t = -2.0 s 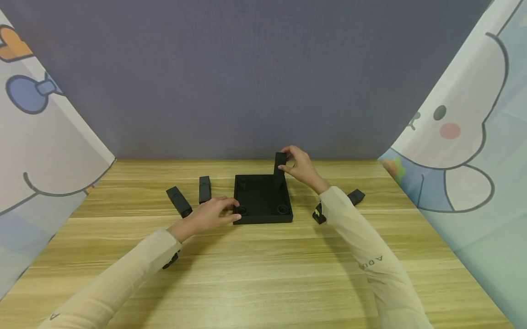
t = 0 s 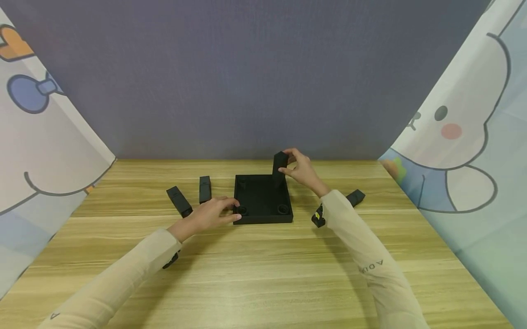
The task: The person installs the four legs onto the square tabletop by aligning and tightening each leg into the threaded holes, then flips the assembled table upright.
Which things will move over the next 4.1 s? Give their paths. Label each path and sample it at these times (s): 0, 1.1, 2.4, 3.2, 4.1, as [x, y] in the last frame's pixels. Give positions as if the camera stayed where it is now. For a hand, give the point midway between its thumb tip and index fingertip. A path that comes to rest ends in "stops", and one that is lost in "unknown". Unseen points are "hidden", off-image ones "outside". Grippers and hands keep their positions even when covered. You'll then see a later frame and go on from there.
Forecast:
right hand: [281, 161] [280, 159] [280, 159] [280, 159] [292, 159]

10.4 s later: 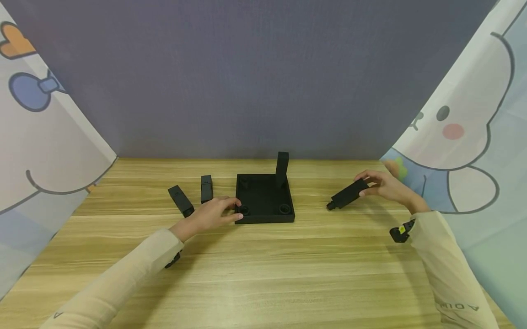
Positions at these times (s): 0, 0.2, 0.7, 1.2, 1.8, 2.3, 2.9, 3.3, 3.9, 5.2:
black table leg: [348, 194] [348, 193] [344, 188] [339, 186] [328, 187] [318, 186] [307, 184] [298, 189] [293, 193] [289, 195]
right hand: [361, 188] [359, 185] [354, 179] [346, 177] [333, 179] [321, 178] [309, 176] [298, 181] [291, 186] [286, 189]

